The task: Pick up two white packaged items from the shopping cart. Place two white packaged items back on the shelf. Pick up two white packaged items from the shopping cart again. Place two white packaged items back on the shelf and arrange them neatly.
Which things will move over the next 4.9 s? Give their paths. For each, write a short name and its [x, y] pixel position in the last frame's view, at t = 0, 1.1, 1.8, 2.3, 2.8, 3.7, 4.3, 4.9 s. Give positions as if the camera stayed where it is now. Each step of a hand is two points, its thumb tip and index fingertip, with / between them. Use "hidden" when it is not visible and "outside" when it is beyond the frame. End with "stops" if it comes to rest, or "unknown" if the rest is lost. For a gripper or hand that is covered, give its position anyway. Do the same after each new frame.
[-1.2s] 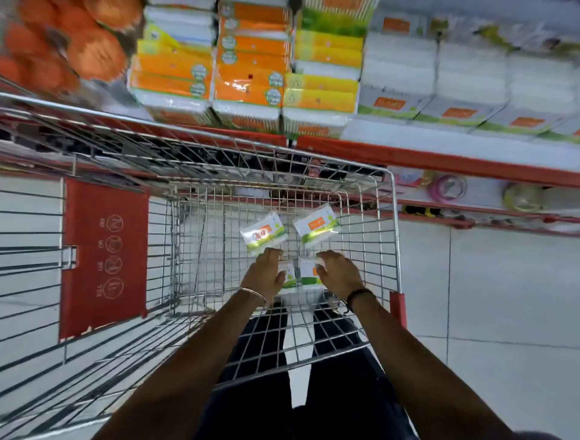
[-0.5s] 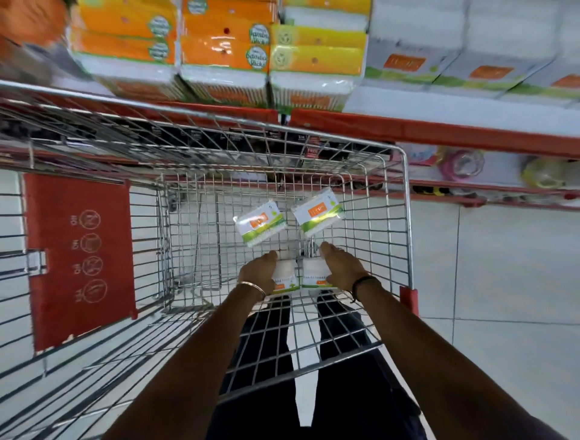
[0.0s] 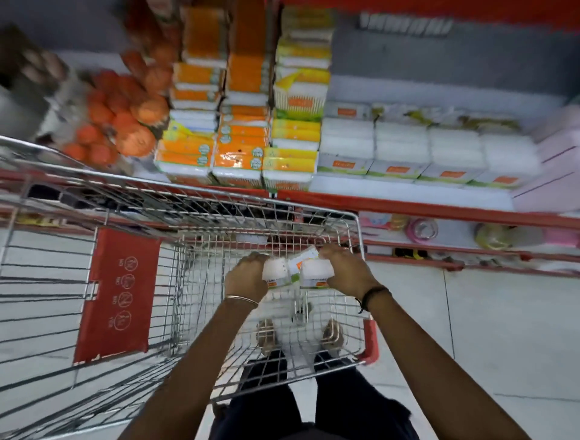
white pack with orange and green label: [275, 271] [357, 174] [342, 172] stops
white pack with orange and green label: [316, 272] [392, 178] [400, 178] stops
white pack with orange and green label: [264, 275] [264, 275] [264, 275] [264, 272] [267, 285] [284, 246] [424, 199] [478, 184]
white pack with orange and green label: [302, 259] [302, 259] [302, 259] [297, 267] [298, 276] [329, 248] [493, 211] [519, 188]
left hand: [261, 280]/[267, 258] [339, 181]/[358, 151] [279, 232]/[286, 219] [255, 280]/[246, 256] [256, 287]/[249, 269] [271, 261]/[273, 229] [424, 214]/[426, 174] [464, 191]/[481, 163]
right hand: [331, 282]/[321, 254] [410, 190]/[401, 162] [332, 229]/[324, 217] [304, 270]/[296, 247] [312, 271]/[299, 256] [338, 262]/[336, 231] [507, 228]/[499, 189] [538, 200]/[529, 170]

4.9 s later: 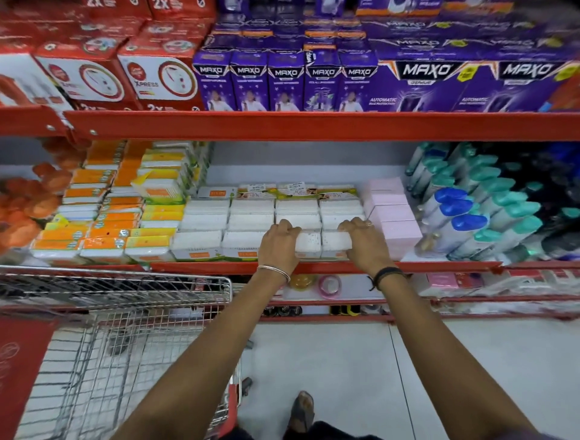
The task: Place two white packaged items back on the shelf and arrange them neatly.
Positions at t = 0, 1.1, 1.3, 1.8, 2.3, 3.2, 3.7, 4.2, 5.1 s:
white pack with orange and green label: [337, 244] [344, 244] [345, 243] [345, 243] [353, 244] stops
left hand: [286, 251]/[298, 227] [301, 237]/[288, 252] [302, 238]/[292, 249] [305, 235]/[295, 245] [213, 246]/[200, 257] [200, 237]/[189, 256] [232, 229]/[223, 207] [236, 229]/[228, 207] [290, 229]/[279, 209]
right hand: [352, 253]/[340, 229] [344, 236]/[350, 245] [347, 233]/[357, 245] [333, 236]/[347, 251] [264, 249]/[263, 252] [245, 237]/[241, 255] [242, 226]/[262, 204] [252, 220]/[266, 200] [310, 224]/[319, 206]

